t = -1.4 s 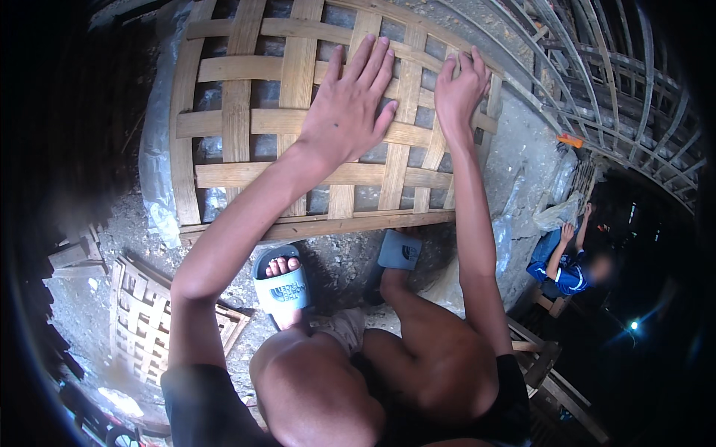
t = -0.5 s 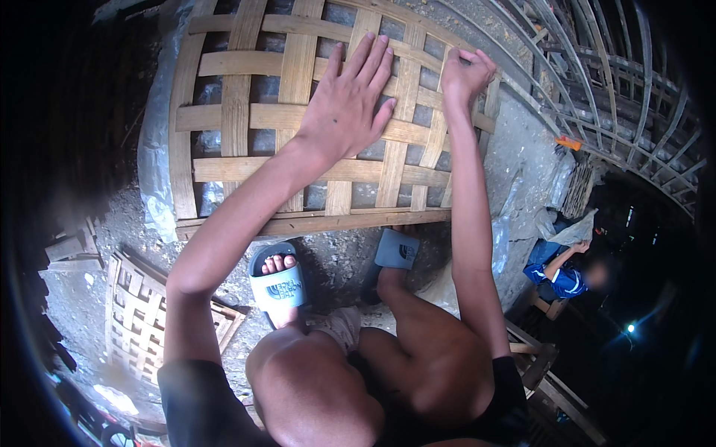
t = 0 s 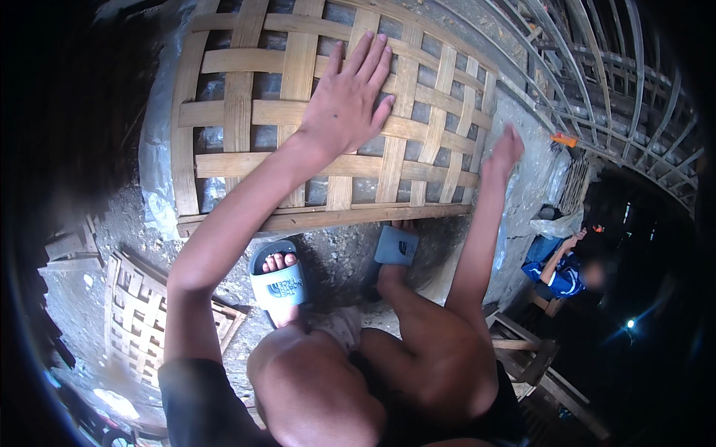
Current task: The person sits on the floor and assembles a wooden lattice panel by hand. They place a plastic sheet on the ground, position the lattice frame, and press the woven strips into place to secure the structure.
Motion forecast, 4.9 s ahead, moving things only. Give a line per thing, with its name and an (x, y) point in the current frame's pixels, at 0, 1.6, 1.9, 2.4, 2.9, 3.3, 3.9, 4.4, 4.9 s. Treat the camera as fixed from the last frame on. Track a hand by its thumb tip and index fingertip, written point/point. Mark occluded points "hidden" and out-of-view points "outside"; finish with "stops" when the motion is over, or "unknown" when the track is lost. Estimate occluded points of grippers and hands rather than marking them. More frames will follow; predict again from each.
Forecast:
left hand: (389, 94)/(387, 45) (397, 98)/(393, 49) (397, 94)/(393, 45) (400, 94)/(397, 46) (409, 100)/(411, 53) (228, 174)/(213, 127) (279, 104)/(284, 53) (269, 72)/(277, 51) (267, 66)/(275, 59)
right hand: (506, 121)/(504, 122) (450, 54)/(449, 56) (452, 48)/(451, 50) (478, 75)/(478, 74) (476, 202)/(483, 199) (405, 154)/(436, 127) (396, 149)/(429, 122) (397, 149)/(429, 122) unknown

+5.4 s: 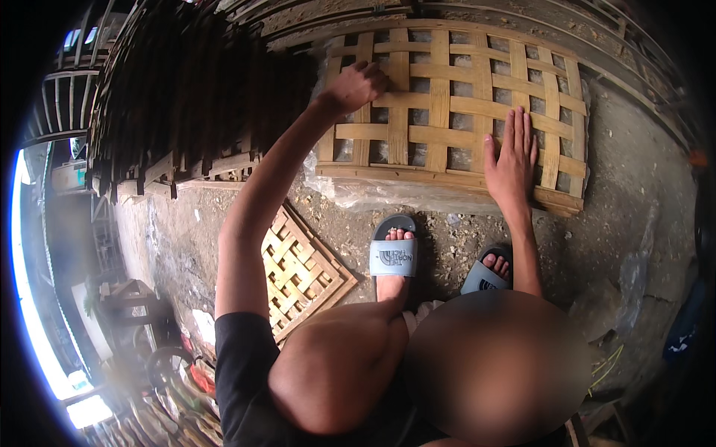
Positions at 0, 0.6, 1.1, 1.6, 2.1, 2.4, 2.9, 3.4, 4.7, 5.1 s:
left hand: (376, 88)/(380, 82) (297, 217)/(294, 217) (375, 86)/(377, 72) (383, 79)/(389, 71) (377, 90)/(376, 87) (374, 90)/(385, 85) (372, 90)/(385, 83) (373, 86)/(374, 83) (386, 79)/(395, 77) (381, 75)/(391, 79)

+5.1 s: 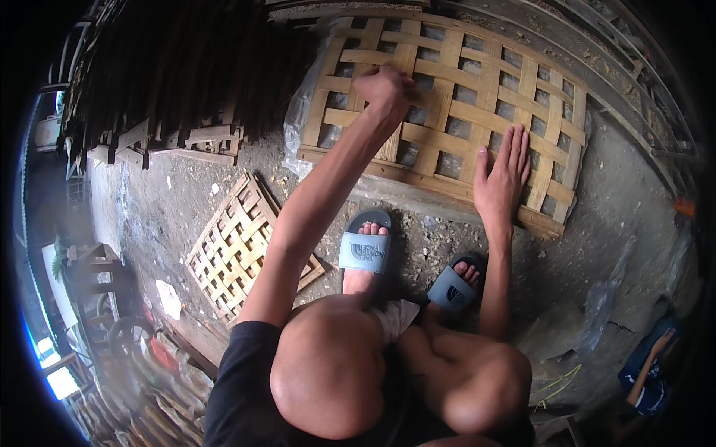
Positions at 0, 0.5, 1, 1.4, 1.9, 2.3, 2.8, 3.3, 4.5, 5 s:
left hand: (384, 64)/(393, 69) (377, 67)/(384, 72) (280, 229)/(271, 232) (341, 88)/(339, 71) (396, 69)/(404, 60) (362, 76)/(358, 78) (284, 186)/(275, 164) (401, 133)/(395, 94) (422, 147)/(411, 106) unknown

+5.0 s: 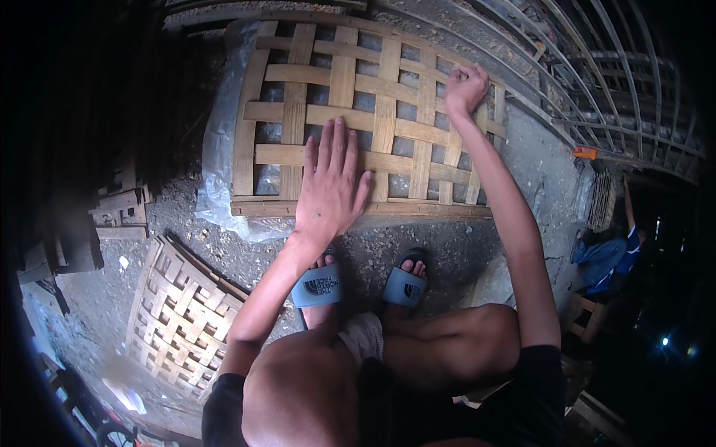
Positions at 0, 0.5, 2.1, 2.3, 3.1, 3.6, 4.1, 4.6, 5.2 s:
translucent crumpled plastic sheet: (501, 274) (501, 274) (501, 274) (501, 274) (501, 274) (522, 268) (570, 299) (569, 262) (569, 284)
right hand: (455, 70)/(455, 69) (461, 66)/(461, 67) (521, 303)/(521, 308) (546, 320)/(553, 319) (525, 274)/(538, 275) (552, 253)/(554, 252) (586, 282)/(583, 271) (616, 262)/(616, 266) (591, 293)/(586, 292)

